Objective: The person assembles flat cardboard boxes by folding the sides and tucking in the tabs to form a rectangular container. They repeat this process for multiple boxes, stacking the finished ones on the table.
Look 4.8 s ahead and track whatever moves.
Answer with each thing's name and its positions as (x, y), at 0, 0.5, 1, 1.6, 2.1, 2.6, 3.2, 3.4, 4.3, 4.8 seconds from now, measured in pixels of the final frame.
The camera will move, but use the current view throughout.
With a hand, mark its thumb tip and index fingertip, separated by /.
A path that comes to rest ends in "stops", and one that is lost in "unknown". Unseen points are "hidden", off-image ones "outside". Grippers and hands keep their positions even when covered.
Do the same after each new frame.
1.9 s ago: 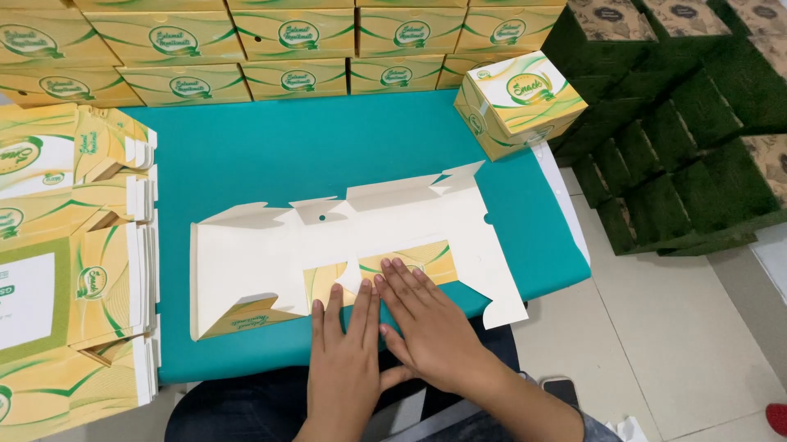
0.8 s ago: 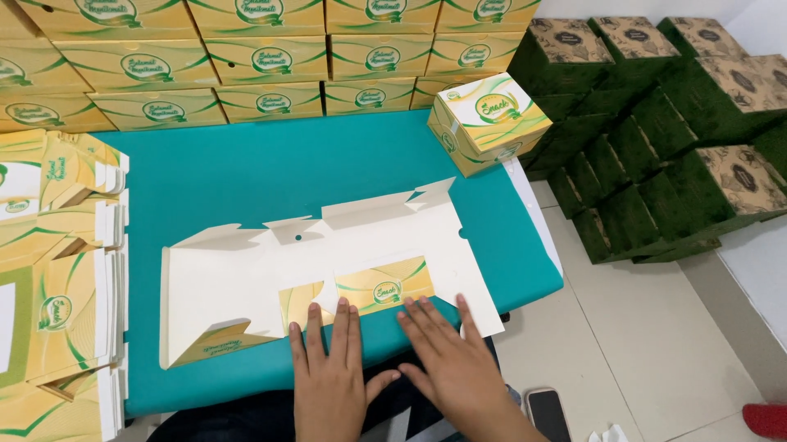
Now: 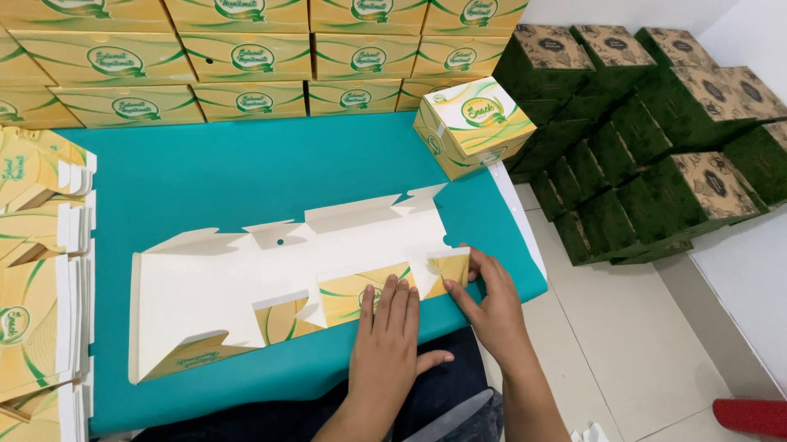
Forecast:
yellow snack box being assembled: (299, 280) (298, 280) (299, 280) (283, 279) (279, 279) (281, 278) (278, 280) (276, 279) (275, 281) (272, 267)
left hand: (454, 360)/(412, 289) (452, 363)/(430, 289) (452, 370)/(427, 286) (364, 302)/(361, 266) (354, 294)/(364, 287) (352, 299)/(365, 290) (349, 307)/(372, 287) (353, 307)/(374, 286) (275, 356)/(235, 316) (306, 324)/(310, 313)
right hand: (448, 281)/(460, 247) (433, 289)/(433, 251) (437, 290)/(465, 244) (425, 302)/(416, 277) (410, 299)/(402, 277) (410, 300)/(401, 276) (406, 300)/(389, 296) (396, 301)/(384, 299) stops

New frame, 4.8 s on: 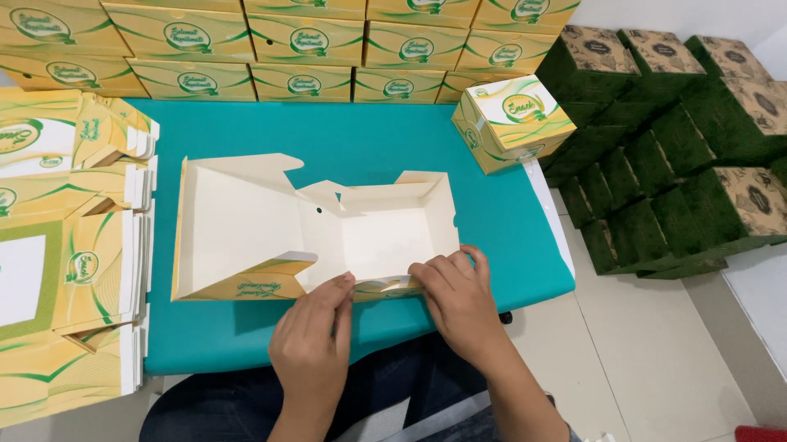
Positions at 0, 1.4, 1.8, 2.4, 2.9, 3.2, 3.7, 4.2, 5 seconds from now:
yellow snack box being assembled: (317, 236) (379, 225) (375, 208) (374, 179) (348, 174) (357, 176) (360, 176) (357, 175) (344, 181)
left hand: (346, 291)/(351, 280) (351, 275)/(360, 264) (343, 274)/(307, 225) (360, 255)/(358, 213) (306, 245)/(313, 219) (326, 249)/(337, 230) (329, 251)/(340, 232) (326, 252)/(337, 232) (318, 244)/(306, 243)
right hand: (425, 280)/(412, 276) (471, 237)/(475, 201) (412, 325)/(424, 265) (391, 218)/(394, 173) (382, 234)/(385, 229) (376, 227)/(380, 220) (372, 230)/(372, 222) (360, 240)/(342, 218) (353, 247)/(337, 227)

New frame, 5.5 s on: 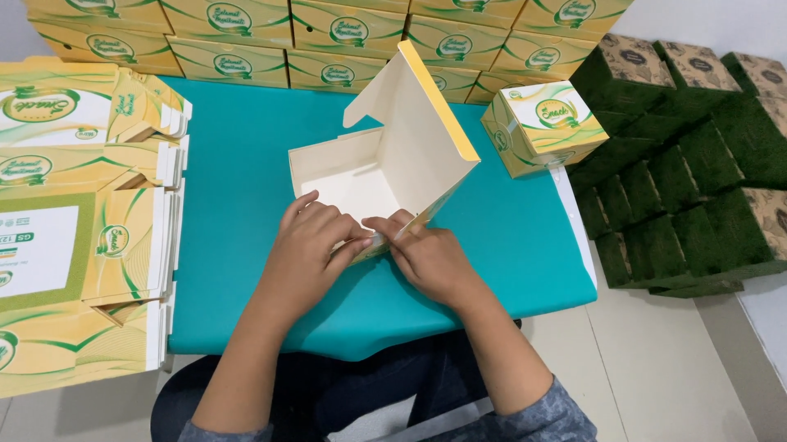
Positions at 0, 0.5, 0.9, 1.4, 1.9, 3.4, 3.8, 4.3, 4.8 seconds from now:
yellow snack box being assembled: (381, 166) (381, 167) (374, 161) (382, 191) (400, 203) (399, 226) stops
left hand: (365, 240)/(360, 239) (371, 233)/(358, 239) (380, 242)/(370, 232) (282, 138)/(291, 108) (351, 197)/(336, 130) (349, 208)/(344, 145) stops
right hand: (391, 242)/(368, 219) (387, 237)/(376, 218) (393, 238)/(383, 228) (461, 208)/(437, 202) (504, 212)/(480, 183) (465, 216)/(467, 212) (472, 203)/(472, 209) (478, 198)/(473, 209) (479, 198)/(474, 209)

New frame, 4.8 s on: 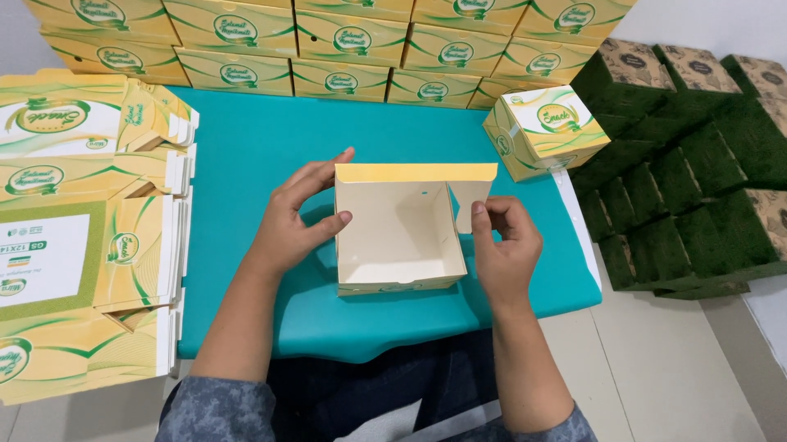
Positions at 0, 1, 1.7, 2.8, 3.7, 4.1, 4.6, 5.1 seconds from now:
left hand: (353, 217)/(349, 156) (346, 237)/(339, 174) (344, 246)/(328, 187) (355, 277)/(350, 247) (354, 275)/(353, 250) (364, 273)/(354, 252) (359, 278)/(361, 267) (359, 276)/(364, 271)
right hand: (482, 203)/(477, 214) (462, 241)/(465, 235) (454, 238)/(456, 225) (463, 275)/(457, 238) (466, 275)/(456, 243) (468, 272)/(457, 244) (478, 263)/(471, 252) (473, 265)/(466, 254)

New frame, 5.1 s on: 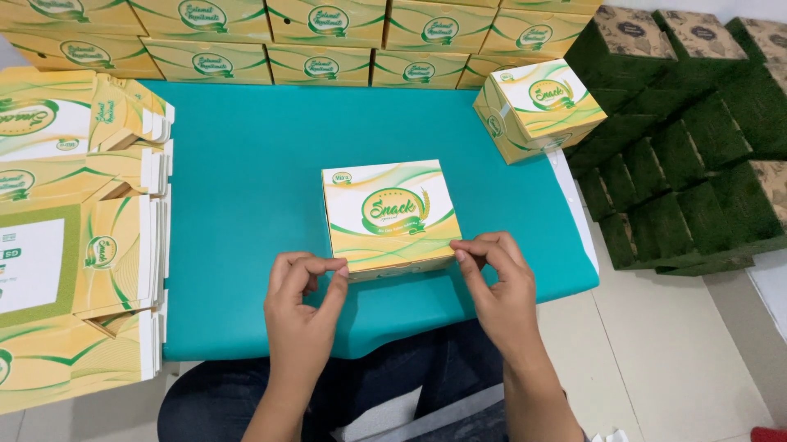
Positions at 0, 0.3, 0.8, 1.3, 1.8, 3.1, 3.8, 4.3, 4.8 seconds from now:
yellow snack box being assembled: (391, 219) (390, 220) (359, 231) (356, 222) outside outside hidden hidden hidden
flat yellow snack box blank: (55, 217) (55, 217) (55, 217) (55, 217) (55, 217) (55, 217) (45, 235) outside outside
left hand: (341, 271)/(346, 265) (339, 273)/(336, 246) (295, 270)/(285, 228) (317, 278)/(268, 232) outside outside (77, 406)/(69, 311) outside outside
right hand: (460, 254)/(453, 243) (443, 273)/(447, 246) (415, 302)/(436, 255) (412, 262)/(429, 218) (329, 261)/(336, 207) (358, 265)/(364, 234) (360, 262)/(358, 230) (354, 262)/(355, 228) (358, 270)/(359, 228)

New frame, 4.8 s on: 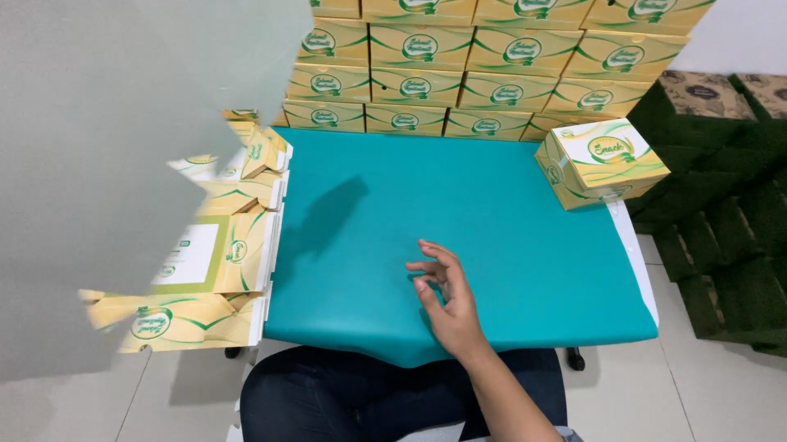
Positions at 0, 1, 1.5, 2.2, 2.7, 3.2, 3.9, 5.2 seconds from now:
flat yellow snack box blank: (111, 160) (442, 246) (441, 233) (443, 232) (441, 231) (441, 232) (444, 227) (431, 239)
left hand: (76, 333)/(18, 293) (431, 374)/(427, 343) (421, 274)/(420, 258) (422, 328)/(433, 280) (437, 326)/(440, 279) (443, 313)/(440, 260) (404, 300)/(421, 273) (408, 229)/(414, 213)
right hand: (418, 283)/(423, 249) (474, 361)/(457, 325) (467, 280)/(463, 250) (454, 326)/(453, 278) (443, 308)/(447, 262) (435, 300)/(442, 257) (462, 305)/(465, 278) (456, 227)/(450, 211)

